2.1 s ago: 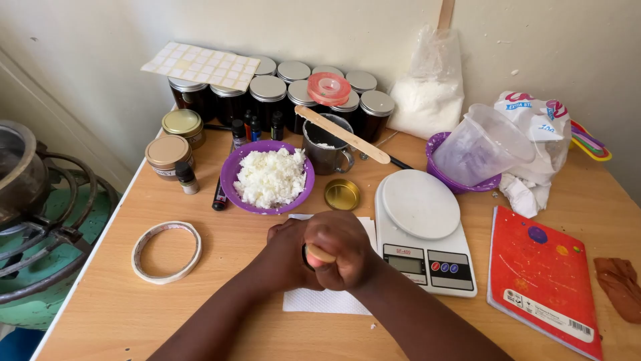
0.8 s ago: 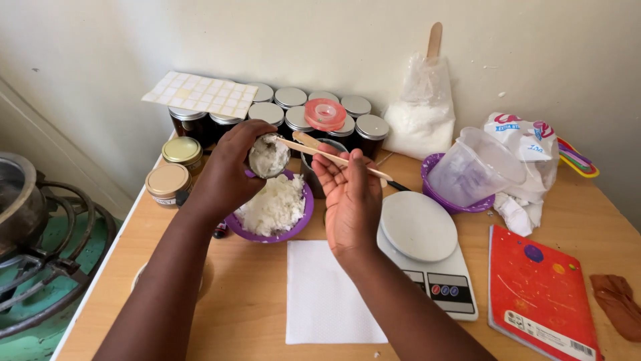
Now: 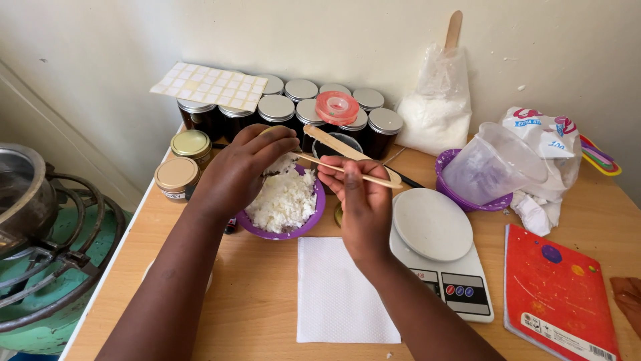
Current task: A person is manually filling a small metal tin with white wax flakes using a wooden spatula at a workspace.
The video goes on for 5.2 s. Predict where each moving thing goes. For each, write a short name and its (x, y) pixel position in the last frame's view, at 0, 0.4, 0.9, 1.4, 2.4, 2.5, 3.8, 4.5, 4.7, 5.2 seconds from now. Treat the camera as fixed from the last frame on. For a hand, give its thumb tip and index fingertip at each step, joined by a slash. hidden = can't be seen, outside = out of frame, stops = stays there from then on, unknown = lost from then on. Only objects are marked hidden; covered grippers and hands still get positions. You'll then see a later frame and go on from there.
small gold metal tin: (277, 155) (275, 155) (280, 156) (283, 161) (284, 160) (284, 158) (344, 278) (332, 285) stops
wide wooden spatula: (344, 169) (332, 182) (347, 169) (347, 163) (343, 173) (348, 169) (309, 187) (225, 222) (204, 219) (203, 220)
wax-flecked wooden spatula: (352, 153) (352, 153) (352, 153) (352, 153) (352, 153) (352, 153) (352, 153) (352, 157) (348, 155) (279, 206)
left hand: (268, 157)/(297, 142) (257, 154)/(285, 137) (258, 161)/(287, 136) (285, 172)/(289, 137) (280, 162)/(296, 135) (278, 162)/(295, 139) (348, 311)/(337, 255) (235, 188)/(246, 183) (201, 187)/(224, 183) (203, 185)/(227, 197)
right hand: (352, 167)/(346, 167) (328, 182)/(330, 182) (364, 158)/(353, 164) (366, 149)/(356, 157) (342, 173)/(345, 171) (351, 165)/(349, 165) (310, 191)/(301, 181) (364, 170)/(366, 149) (373, 179)/(373, 164) (321, 257)/(293, 213)

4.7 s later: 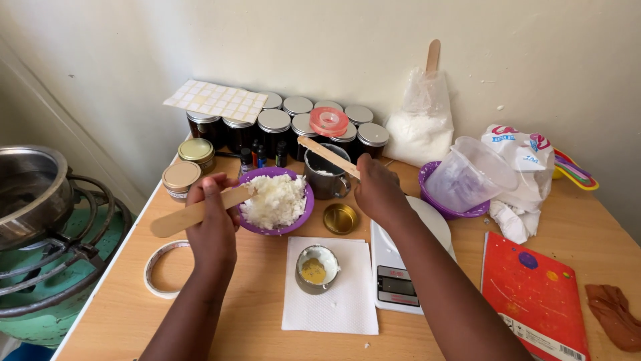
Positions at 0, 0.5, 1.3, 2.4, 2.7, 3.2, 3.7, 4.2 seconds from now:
wide wooden spatula: (204, 211) (204, 212) (189, 211) (211, 207) (212, 215) (190, 212) (234, 210) (227, 207)
wax-flecked wooden spatula: (339, 162) (272, 203) (291, 196) (288, 200) (276, 202) (293, 197) (293, 200) (295, 207)
left hand: (203, 182)/(223, 180) (205, 181)/(225, 192) (182, 183)/(202, 190) (215, 181)/(225, 205) (218, 204)/(210, 226) (188, 200)/(185, 221) (218, 183)/(259, 198) (217, 184)/(251, 193)
right hand: (361, 185)/(361, 171) (308, 251)/(283, 210) (319, 235)/(305, 203) (314, 237)/(296, 204) (317, 245)/(289, 206) (328, 234)/(307, 206) (310, 228)/(304, 211) (314, 231)/(309, 213)

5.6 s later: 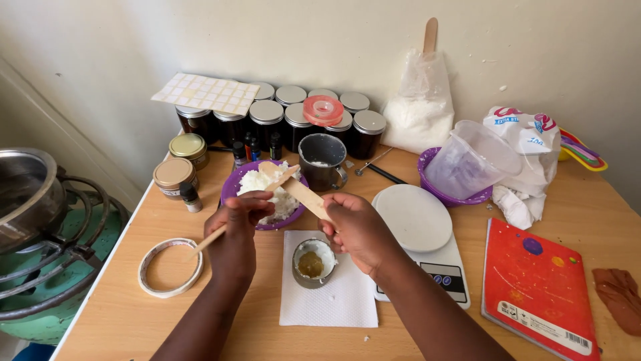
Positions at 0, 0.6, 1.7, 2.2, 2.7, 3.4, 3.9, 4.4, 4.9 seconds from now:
small gold metal tin: (314, 264) (314, 264) (314, 264) (314, 264) (314, 264) (330, 260) (336, 260) (342, 266) (348, 275)
wide wooden spatula: (245, 211) (204, 208) (215, 208) (245, 220) (368, 192) (345, 210) (380, 213) stops
wax-flecked wooden spatula: (304, 196) (269, 200) (329, 150) stops
left hand: (229, 193)/(266, 207) (207, 187)/(215, 197) (223, 186)/(226, 192) (252, 229)/(250, 189) (284, 222)/(278, 219) (338, 290)/(320, 249) (351, 277)/(329, 237) (354, 288)/(343, 249) (364, 300)/(353, 272)
right hand: (326, 206)/(312, 205) (318, 227)/(292, 209) (355, 166)/(343, 151) (254, 234)/(237, 215) (364, 182)/(368, 180) (359, 168)/(343, 169) (411, 168)/(393, 172) (411, 163)/(394, 171) (411, 163)/(394, 172)

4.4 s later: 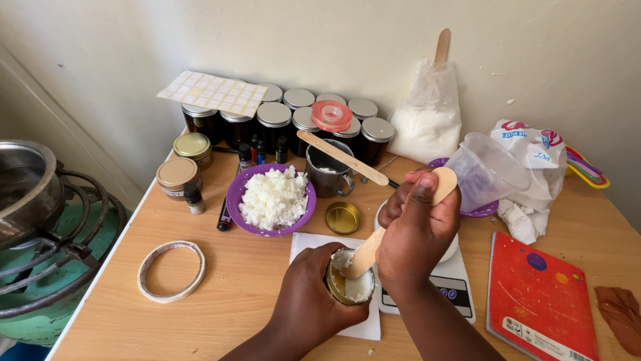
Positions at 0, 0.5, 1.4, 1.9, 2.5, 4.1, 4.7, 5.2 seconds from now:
small gold metal tin: (351, 277) (357, 287) (359, 322) (355, 328) (343, 284) (353, 283) (356, 307) (359, 328)
wide wooden spatula: (399, 225) (401, 225) (386, 247) (391, 248) (415, 232) (431, 234) (411, 241) (402, 249)
left hand: (362, 300)/(353, 260) (374, 314)/(362, 284) outside/(367, 334) outside/(375, 294) (358, 332)/(356, 252) (375, 324)/(356, 251) (370, 345)/(370, 296) (375, 350)/(401, 309)
right hand: (431, 177)/(412, 184) (430, 177)/(412, 185) (415, 187)/(394, 202) (431, 203)/(407, 218) (450, 191)/(423, 202) (471, 200)/(441, 207) (440, 203)/(415, 213) (433, 204)/(406, 218)

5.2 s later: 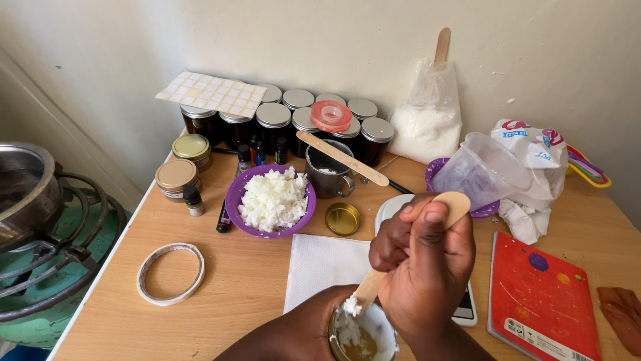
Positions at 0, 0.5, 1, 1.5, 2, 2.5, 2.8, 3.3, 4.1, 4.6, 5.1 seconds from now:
small gold metal tin: (363, 333) (355, 339) (347, 277) (352, 282) (351, 289) (350, 278) (348, 271) (353, 281) (363, 311) (362, 339) (337, 320)
wide wooden spatula: (407, 254) (404, 260) (446, 248) (442, 237) (467, 221) (467, 230) (459, 249) (444, 256) (427, 241) (417, 256) (418, 247)
left hand: (379, 356)/(405, 313) (352, 330)/(358, 302) (367, 333)/(359, 251) (372, 321)/(360, 256) (367, 332)/(364, 263) (371, 317)/(358, 255) (370, 297)/(351, 242) (365, 310)/(359, 253) (380, 354)/(382, 295) outside/(376, 316) outside/(350, 295)
right hand: (438, 208)/(410, 221) (452, 209)/(425, 228) (492, 231)/(457, 237) (498, 200)/(467, 211) (541, 179)/(503, 193) (539, 183)/(499, 201) (515, 222)/(477, 229) (483, 232)/(463, 230) (465, 199)/(439, 207) (448, 208)/(420, 219) (473, 207)/(451, 218)

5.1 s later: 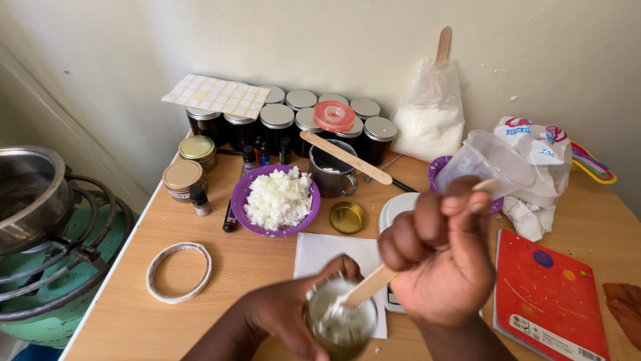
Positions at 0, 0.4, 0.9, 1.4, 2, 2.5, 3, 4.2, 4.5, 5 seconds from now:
small gold metal tin: (340, 318) (344, 274) (348, 286) (352, 287) (357, 303) (356, 315) (354, 331) (343, 258) (344, 264) (353, 282)
wide wooden spatula: (417, 245) (453, 236) (446, 231) (456, 247) (434, 241) (407, 239) (381, 245) (409, 218) (406, 227) (426, 236)
left hand: (317, 360)/(353, 294) (345, 325)/(356, 250) (359, 329)/(361, 266) (365, 324)/(363, 267) (373, 339)/(376, 281) (372, 347)/(384, 300) outside/(378, 328) (345, 292)/(350, 237) (353, 305)/(349, 236) (369, 313)/(360, 264)
right hand: (469, 205)/(448, 216) (511, 214)/(478, 218) (498, 195)/(467, 207) (499, 223)/(464, 224) (467, 206)/(444, 215) (436, 192)/(413, 205) (412, 185)/(393, 203) (445, 189)/(421, 200) (441, 200)/(414, 211) (459, 204)/(442, 209)

